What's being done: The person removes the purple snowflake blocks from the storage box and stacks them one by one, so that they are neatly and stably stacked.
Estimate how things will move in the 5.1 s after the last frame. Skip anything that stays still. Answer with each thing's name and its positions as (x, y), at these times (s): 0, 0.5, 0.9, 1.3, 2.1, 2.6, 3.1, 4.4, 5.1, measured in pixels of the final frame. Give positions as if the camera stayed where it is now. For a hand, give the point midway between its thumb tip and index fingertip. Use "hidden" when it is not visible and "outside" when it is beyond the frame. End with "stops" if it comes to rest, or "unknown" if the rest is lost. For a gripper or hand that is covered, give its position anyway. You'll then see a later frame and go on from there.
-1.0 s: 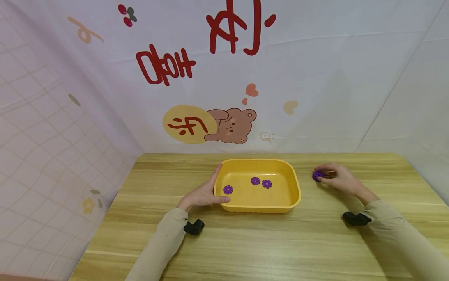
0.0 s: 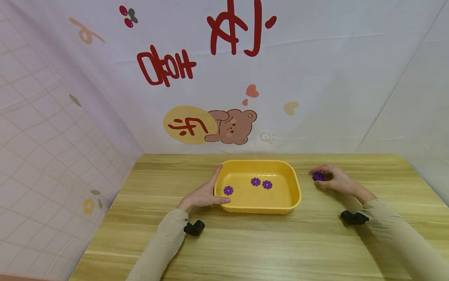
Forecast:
right hand: (314, 179) (315, 173) (304, 169) (291, 169) (270, 179) (259, 180) (256, 181) (248, 189) (246, 189)

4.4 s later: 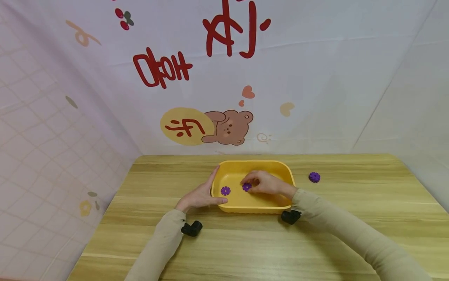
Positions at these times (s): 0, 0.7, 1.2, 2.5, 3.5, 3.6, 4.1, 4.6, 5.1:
purple snowflake block: (247, 187) (246, 188) (245, 182) (273, 171) (301, 168) (304, 168) (314, 172) stops
right hand: (245, 190) (243, 189) (243, 186) (273, 175) (302, 169) (305, 170) (314, 173) stops

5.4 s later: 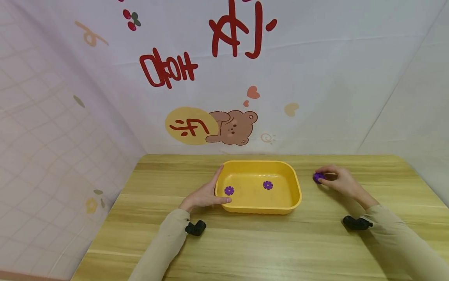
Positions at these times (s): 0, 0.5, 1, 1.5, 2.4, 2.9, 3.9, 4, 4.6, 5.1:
purple snowflake block: (268, 185) (268, 185) (268, 185) (268, 185) (268, 185) (268, 185) (259, 188) (258, 188) (256, 190) (254, 185)
right hand: (320, 177) (321, 173) (306, 166) (289, 168) (270, 180) (264, 183) (258, 190) (258, 190) (254, 194) (253, 189)

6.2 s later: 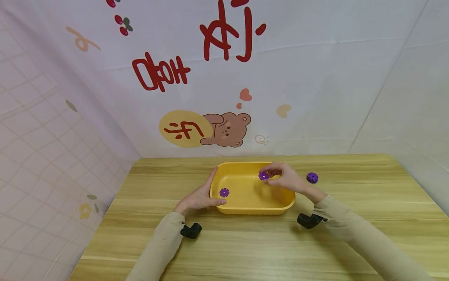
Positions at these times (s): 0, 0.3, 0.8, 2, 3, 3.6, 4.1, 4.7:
purple snowflake block: (264, 176) (271, 173) (284, 172) (312, 171) (312, 175) stops
right hand: (263, 179) (271, 176) (284, 174) (312, 171) (313, 177) (313, 177) (313, 176) (313, 168)

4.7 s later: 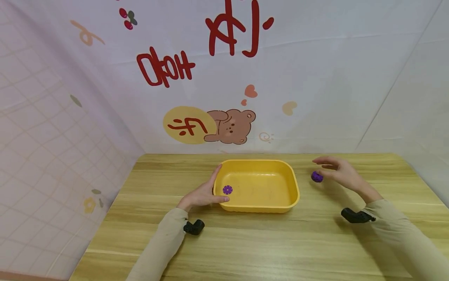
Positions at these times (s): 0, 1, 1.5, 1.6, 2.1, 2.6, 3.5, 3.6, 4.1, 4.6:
right hand: (318, 167) (282, 166) (265, 165) (262, 166) (247, 174) (234, 182) (228, 191) stops

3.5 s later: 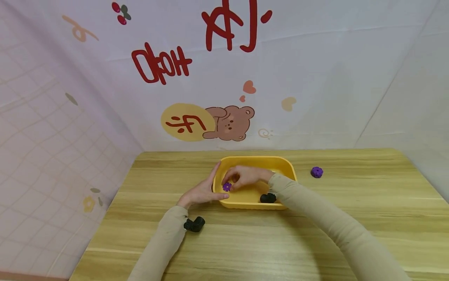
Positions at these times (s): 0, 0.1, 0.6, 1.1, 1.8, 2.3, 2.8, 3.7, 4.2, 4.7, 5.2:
purple snowflake block: (227, 187) (227, 187) (229, 186) (229, 183) (230, 168) (236, 159) (246, 153) (270, 160) (278, 165) (290, 167) (303, 168)
right hand: (227, 188) (228, 189) (228, 189) (228, 186) (229, 170) (235, 162) (245, 155) (270, 162) (278, 165) (291, 169) (305, 170)

